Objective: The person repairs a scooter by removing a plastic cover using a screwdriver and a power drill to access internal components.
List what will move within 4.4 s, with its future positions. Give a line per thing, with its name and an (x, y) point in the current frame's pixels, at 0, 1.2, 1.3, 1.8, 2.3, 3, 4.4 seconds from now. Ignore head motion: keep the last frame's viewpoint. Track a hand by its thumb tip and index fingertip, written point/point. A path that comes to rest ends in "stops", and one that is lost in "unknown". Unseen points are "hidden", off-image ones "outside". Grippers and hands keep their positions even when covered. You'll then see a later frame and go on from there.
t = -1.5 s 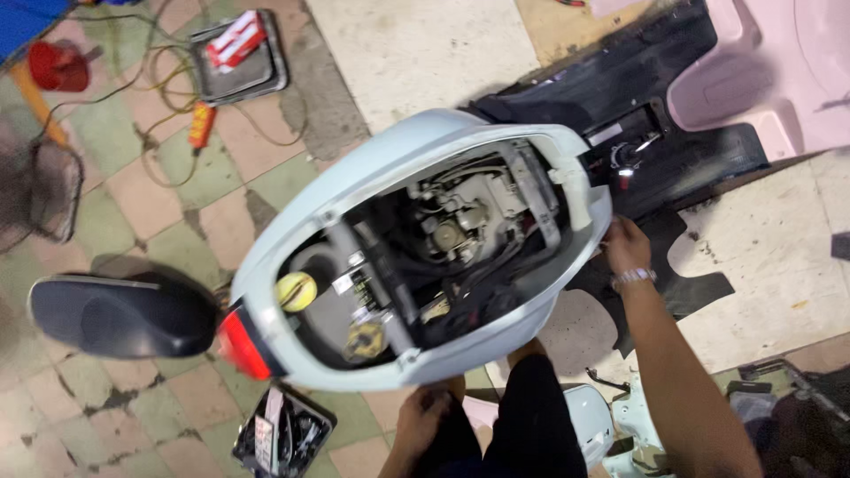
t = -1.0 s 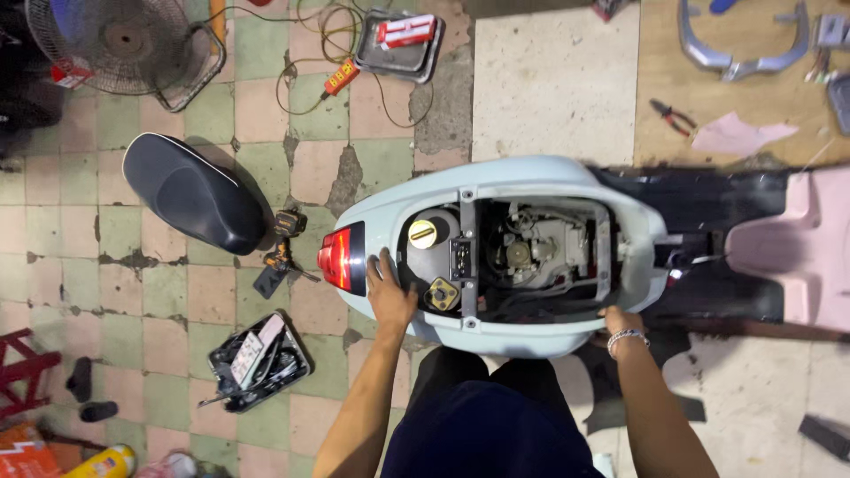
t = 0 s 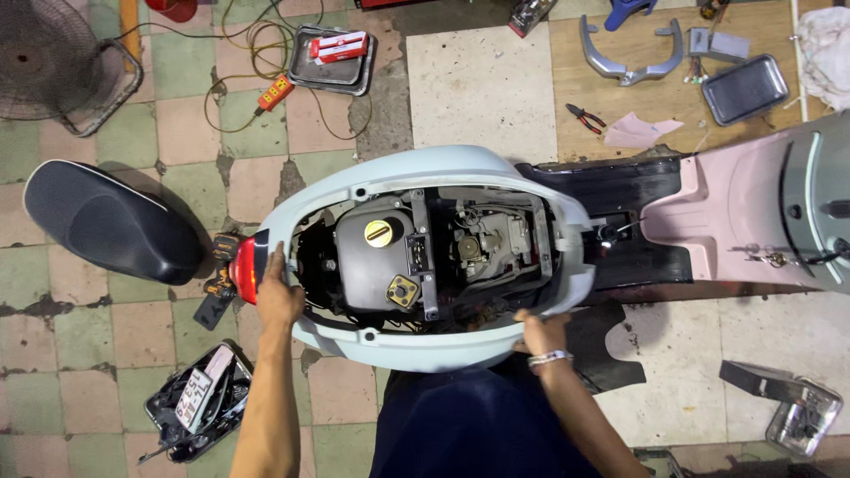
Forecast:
light blue scooter body cover: (418, 260) (413, 260) (413, 260) (419, 270) (402, 272) (377, 240) (377, 240)
left hand: (294, 290)/(279, 241) (291, 286)/(278, 247) (298, 284)/(277, 251) (308, 320)/(281, 308) (267, 338)/(268, 326) (135, 247)/(141, 238) outside
right hand: (520, 314)/(570, 317) (474, 323)/(511, 321) (473, 324)/(505, 320) (480, 335)/(501, 333) (336, 325)/(368, 286) (229, 251)/(245, 235) outside

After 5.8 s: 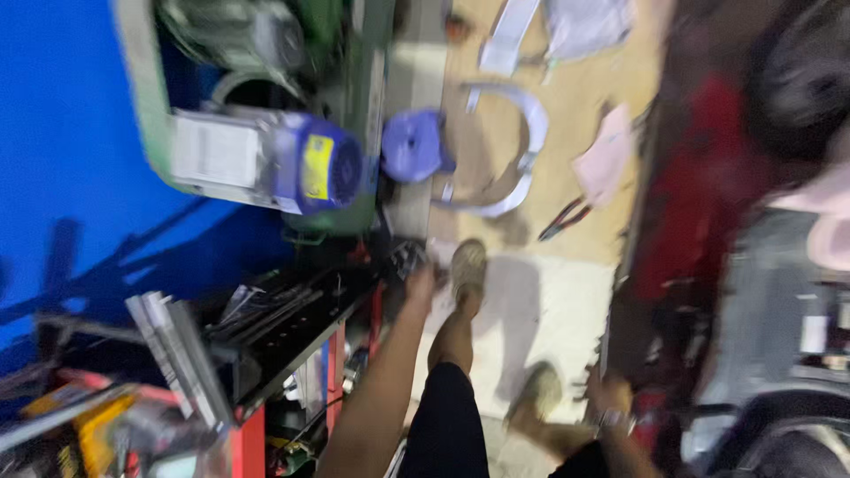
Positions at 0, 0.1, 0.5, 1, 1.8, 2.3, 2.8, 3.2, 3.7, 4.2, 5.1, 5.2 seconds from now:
yellow-handled screwdriver: (566, 364) (581, 341) (569, 233) (614, 331) (508, 411) outside outside outside outside outside outside outside
small blue plastic stool: (414, 145) (414, 145) (404, 176) (536, 290) hidden hidden (531, 321) stops
red and black pliers: (564, 219) (564, 219) (565, 226) (603, 319) outside hidden outside hidden hidden hidden hidden hidden
left hand: (432, 256)/(442, 261) (419, 217)/(429, 228) (408, 177)/(410, 181) (511, 294)/(506, 288) outside unknown
right hand: (585, 366)/(581, 380) (574, 317)/(587, 328) (548, 236)/(559, 248) (591, 333)/(588, 341) outside outside outside outside outside outside outside outside

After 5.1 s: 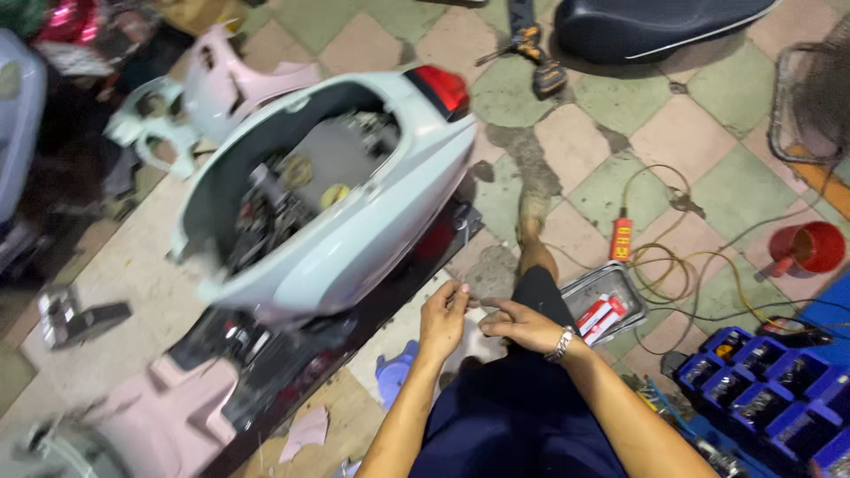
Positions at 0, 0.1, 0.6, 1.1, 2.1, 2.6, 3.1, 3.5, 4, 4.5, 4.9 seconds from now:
yellow-handled screwdriver: (471, 303) (482, 228) (636, 24) outside outside outside outside (754, 30) (608, 60) (541, 74) (551, 66)
orange and black impact driver: (534, 60) (534, 60) (534, 60) (534, 60) (534, 60) (534, 60) (534, 60) (534, 60) (534, 60) (543, 68) (550, 52)
left hand: (467, 287)/(467, 292) (487, 240)/(487, 247) (631, 35)/(631, 48) outside/(758, 8) outside outside outside/(842, 7) (761, 32)/(748, 49) (567, 74)/(561, 92) (550, 74)/(535, 82) (559, 63)/(546, 78)
right hand: (487, 326)/(480, 306) (519, 278)/(514, 267) (630, 90)/(623, 89) (817, 39)/(812, 39) outside outside outside outside (644, 51)/(637, 55) (567, 111)/(562, 114) (612, 85)/(608, 86)

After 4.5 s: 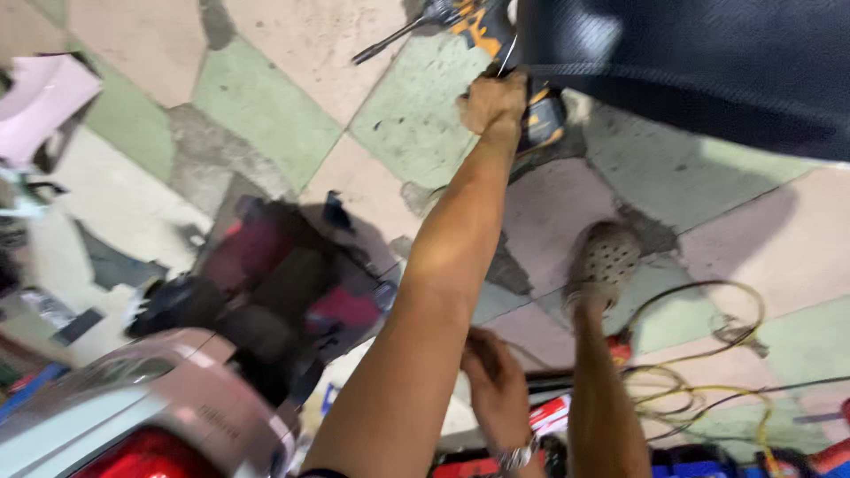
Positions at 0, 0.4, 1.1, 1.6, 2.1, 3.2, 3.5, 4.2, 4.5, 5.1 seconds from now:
yellow-handled screwdriver: (506, 60) (465, 191) outside outside outside (303, 396) (319, 356) outside outside (245, 429)
orange and black impact driver: (505, 60) (449, 188) outside outside outside (312, 425) (335, 403) (332, 393) stops
black and red power drill: hidden hidden hidden (158, 448) (158, 448) (158, 448) (158, 448) (158, 448) (158, 448) outside
left hand: (522, 69)/(495, 73) (476, 209)/(460, 200) outside outside outside (344, 410)/(346, 397) (323, 362)/(327, 363) outside/(254, 476) outside/(204, 464) (232, 476)/(224, 475)
right hand: (467, 354)/(464, 339) (562, 373)/(557, 357) outside outside outside (305, 461)/(314, 435) (321, 432)/(337, 412) outside/(251, 471) outside/(230, 474) (250, 434)/(241, 424)

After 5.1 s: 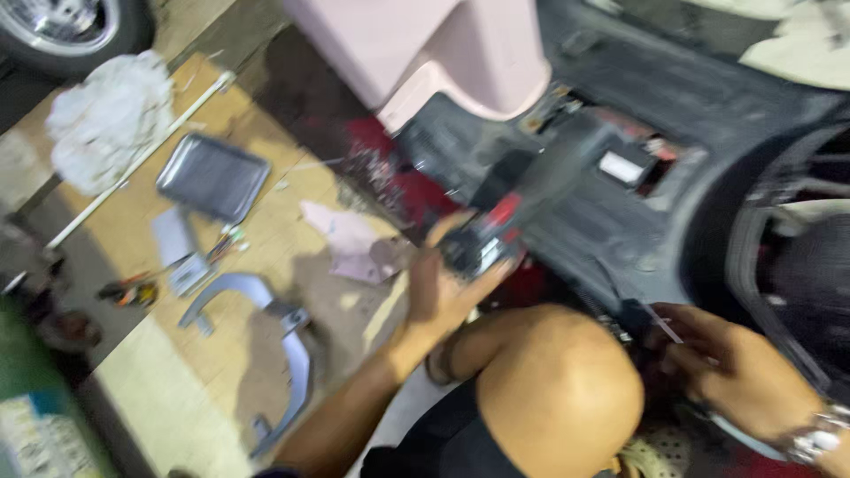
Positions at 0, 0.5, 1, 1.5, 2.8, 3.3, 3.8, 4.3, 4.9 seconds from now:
yellow-handled screwdriver: (667, 329) (687, 308) (668, 305) (647, 299) (501, 202) (488, 199) stops
black and red power drill: (505, 219) (381, 339) (380, 319) (379, 298) stops
left hand: (506, 265)/(473, 224) (376, 364)/(389, 367) (578, 243)/(598, 218) (611, 254)/(637, 244) (469, 145)/(472, 133) (474, 164)/(488, 148) (480, 168)/(491, 154) stops
right hand: (672, 353)/(655, 310) (684, 344)/(695, 308) (705, 373)/(681, 311) (661, 368)/(657, 313) (515, 242)/(512, 216) (491, 253)/(497, 212) (489, 251)/(498, 216) (488, 239)/(494, 217) (483, 247)/(492, 213)

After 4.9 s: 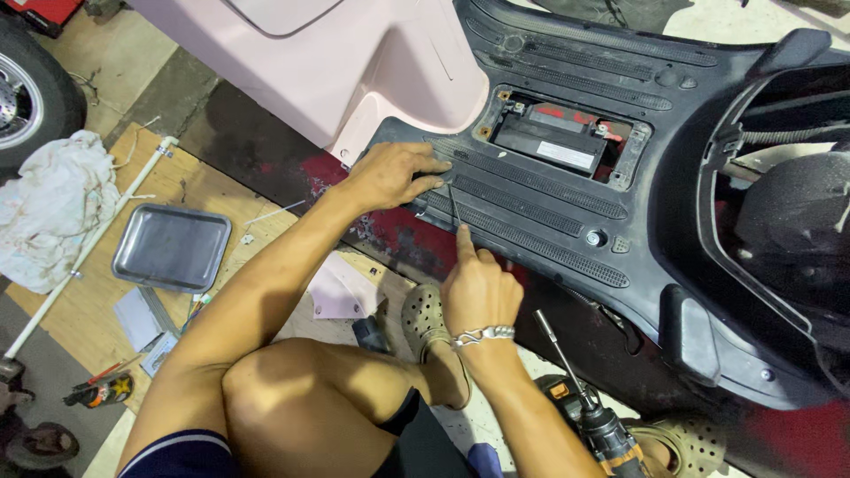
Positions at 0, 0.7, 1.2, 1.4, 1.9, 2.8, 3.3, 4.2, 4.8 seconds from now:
yellow-handled screwdriver: (457, 216) (442, 226) (433, 221) (436, 216) (448, 215) (476, 209) (498, 193) (489, 193) (495, 154)
right hand: (463, 263)/(464, 226) (438, 246)/(430, 232) (425, 236)/(412, 232) (429, 238)/(415, 234) (443, 239)/(440, 237) (491, 224)/(485, 233) (516, 200)/(514, 209) (508, 202)/(501, 219) (512, 156)/(533, 150)

